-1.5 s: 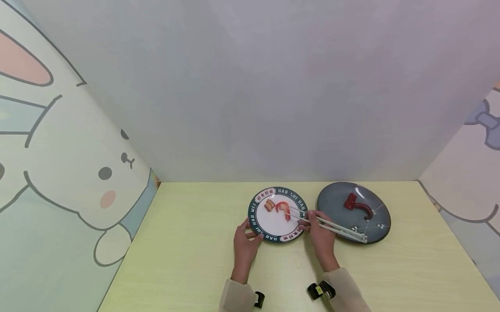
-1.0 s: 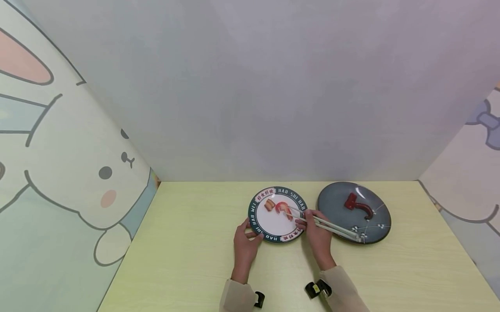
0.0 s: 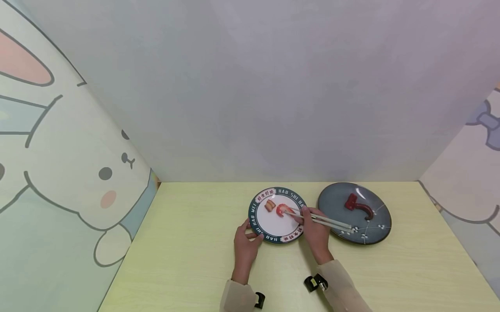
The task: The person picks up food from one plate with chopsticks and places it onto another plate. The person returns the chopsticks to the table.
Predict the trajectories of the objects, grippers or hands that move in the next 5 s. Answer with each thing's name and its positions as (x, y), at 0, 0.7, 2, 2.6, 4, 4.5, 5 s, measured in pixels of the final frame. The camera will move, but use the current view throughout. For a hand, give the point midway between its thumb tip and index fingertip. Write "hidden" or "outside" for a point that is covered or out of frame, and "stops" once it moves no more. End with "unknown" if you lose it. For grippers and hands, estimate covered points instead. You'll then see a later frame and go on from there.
pair of pale chopsticks: (319, 219) (324, 221) (335, 223) (342, 223) (375, 228) (390, 234) (402, 241)
pink shrimp: (284, 211) (284, 211) (290, 210) (296, 209) (324, 204) (336, 206) (346, 211)
right hand: (304, 211) (309, 212) (320, 212) (327, 212) (361, 210) (375, 215) (387, 221)

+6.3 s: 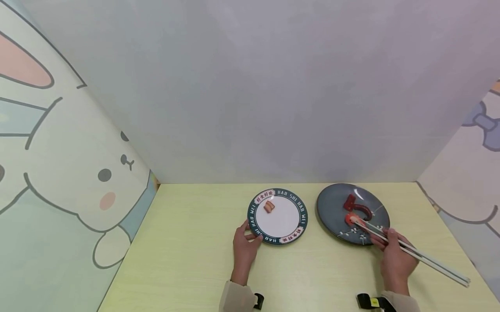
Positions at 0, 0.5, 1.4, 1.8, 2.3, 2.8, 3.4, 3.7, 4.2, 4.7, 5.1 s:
pair of pale chopsticks: (409, 250) (412, 252) (397, 241) (382, 235) (364, 230) (347, 227) (327, 223) (319, 219) (309, 216) (304, 214) (302, 213)
right hand: (392, 229) (395, 230) (377, 220) (362, 216) (344, 214) (327, 213) (311, 211) (304, 210) (294, 208) (288, 206) (286, 206)

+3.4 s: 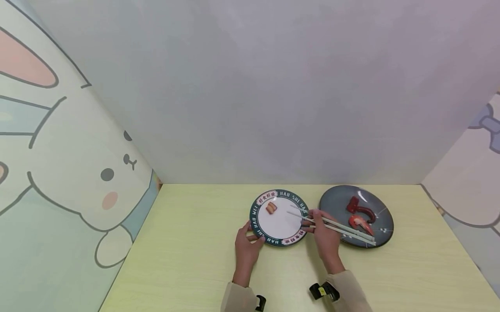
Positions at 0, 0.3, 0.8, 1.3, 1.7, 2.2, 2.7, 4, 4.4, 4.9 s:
pair of pale chopsticks: (330, 224) (322, 221) (312, 217) (307, 215) (304, 214) (301, 214) (300, 212) (318, 217) (327, 220) (341, 221)
small piece of pork belly: (271, 208) (271, 208) (271, 208) (271, 208) (271, 208) (271, 208) (272, 209) (281, 210) (287, 209) (297, 207)
right hand: (314, 213) (307, 211) (297, 209) (291, 207) (289, 207) (285, 208) (286, 207) (304, 211) (311, 210) (323, 209)

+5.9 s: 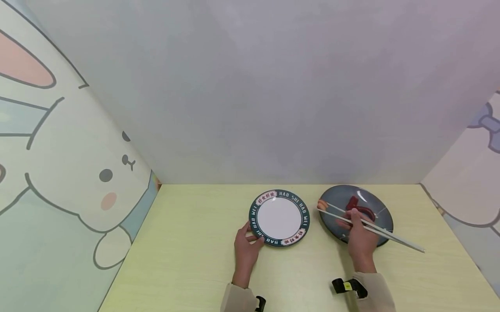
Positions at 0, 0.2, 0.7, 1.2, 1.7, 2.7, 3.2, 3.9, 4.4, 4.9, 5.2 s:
pair of pale chopsticks: (370, 227) (375, 228) (385, 232) (389, 234) (388, 235) (394, 238) (385, 239) (372, 249) (357, 254) (345, 264) (340, 270)
small piece of pork belly: (323, 205) (326, 205) (337, 209) (341, 212) stops
right hand: (353, 212) (358, 212) (370, 214) (373, 217) (372, 217) (375, 218) (365, 218) (349, 233) (336, 243) (327, 254) (326, 257)

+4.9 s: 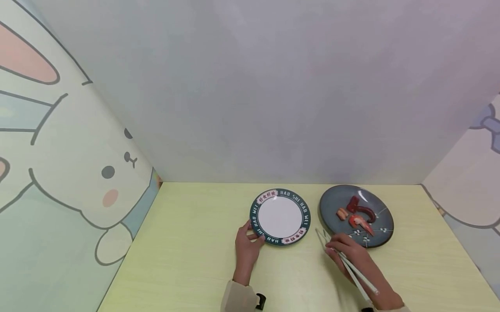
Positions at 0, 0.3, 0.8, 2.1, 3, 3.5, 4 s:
pair of pale chopsticks: (345, 263) (341, 269) (333, 272) (324, 275) stops
right hand: (328, 253) (326, 256) (320, 261) (316, 268) (324, 264) (322, 268) (322, 268)

